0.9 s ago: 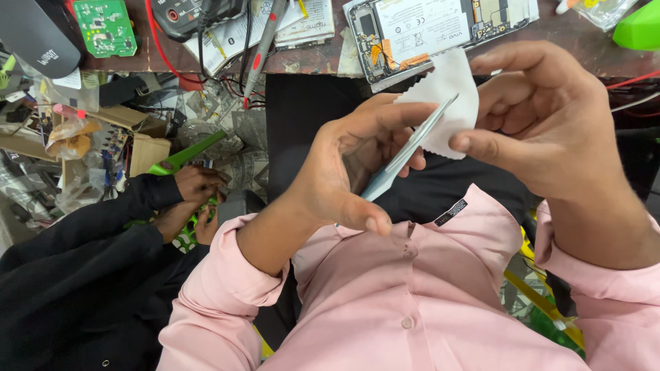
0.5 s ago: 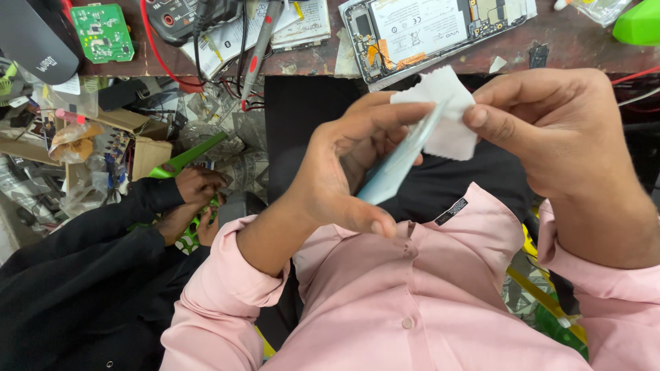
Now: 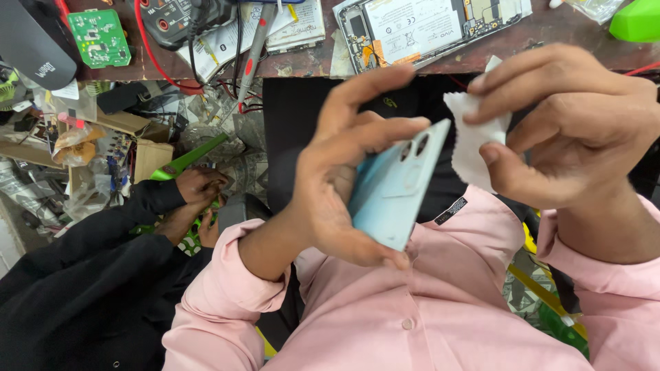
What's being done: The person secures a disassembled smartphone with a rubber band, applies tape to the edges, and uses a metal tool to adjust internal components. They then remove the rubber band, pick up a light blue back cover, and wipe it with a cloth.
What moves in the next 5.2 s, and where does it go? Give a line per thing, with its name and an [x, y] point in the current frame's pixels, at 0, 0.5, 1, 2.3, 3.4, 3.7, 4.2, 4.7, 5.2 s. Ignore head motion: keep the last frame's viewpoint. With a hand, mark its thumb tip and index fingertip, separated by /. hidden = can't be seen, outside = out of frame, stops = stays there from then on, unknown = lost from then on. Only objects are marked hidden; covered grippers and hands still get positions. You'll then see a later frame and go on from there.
light blue phone back cover: [397, 185] [414, 229] [412, 180] [381, 164] [426, 173] [415, 169] [411, 161] [392, 152] [392, 146]
white cleaning cloth: [477, 134] [480, 150] [473, 142] [475, 116] hidden hidden hidden hidden hidden
left hand: [402, 270]/[416, 135] [399, 308]/[449, 178] [364, 243]/[444, 143] [329, 173]/[433, 107] [450, 242]/[424, 110] [452, 224]/[416, 122] [435, 211]/[412, 155] [419, 164]/[413, 171] [411, 166]/[410, 159]
right hand: [477, 137]/[511, 143] [472, 158]/[490, 136] [467, 147]/[473, 101] [462, 113]/[480, 94] [461, 149]/[458, 143] [477, 139]/[494, 137] [502, 133]/[496, 101] [495, 133]/[498, 56] [497, 118]/[473, 41]

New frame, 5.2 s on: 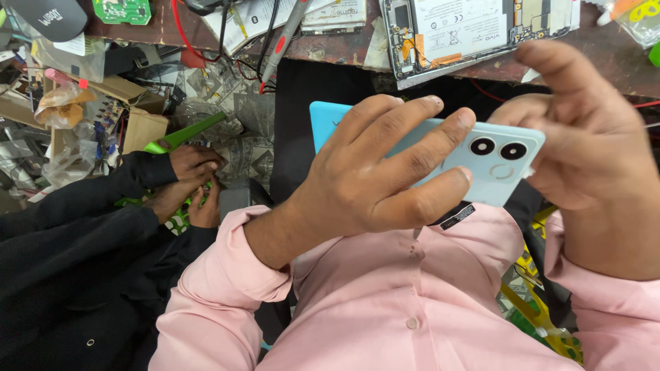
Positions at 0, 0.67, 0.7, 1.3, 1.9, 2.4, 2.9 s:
light blue phone back cover: [431, 153] [447, 165] [449, 166] [431, 154] [417, 153] [418, 154] [412, 137]
white cleaning cloth: hidden hidden hidden [559, 121] [510, 125] [507, 125] [588, 87]
left hand: [445, 175]/[453, 170] [475, 213]/[465, 154] [478, 219]/[466, 156] [465, 188]/[444, 154] [445, 156]/[441, 153] [448, 154]/[441, 152] [438, 139]/[436, 140]
right hand: [537, 135]/[521, 53] [486, 174]/[562, 99] [486, 174]/[567, 101] [552, 132]/outside [483, 137]/[533, 89] [480, 134]/[501, 92] [560, 86]/[559, 80]

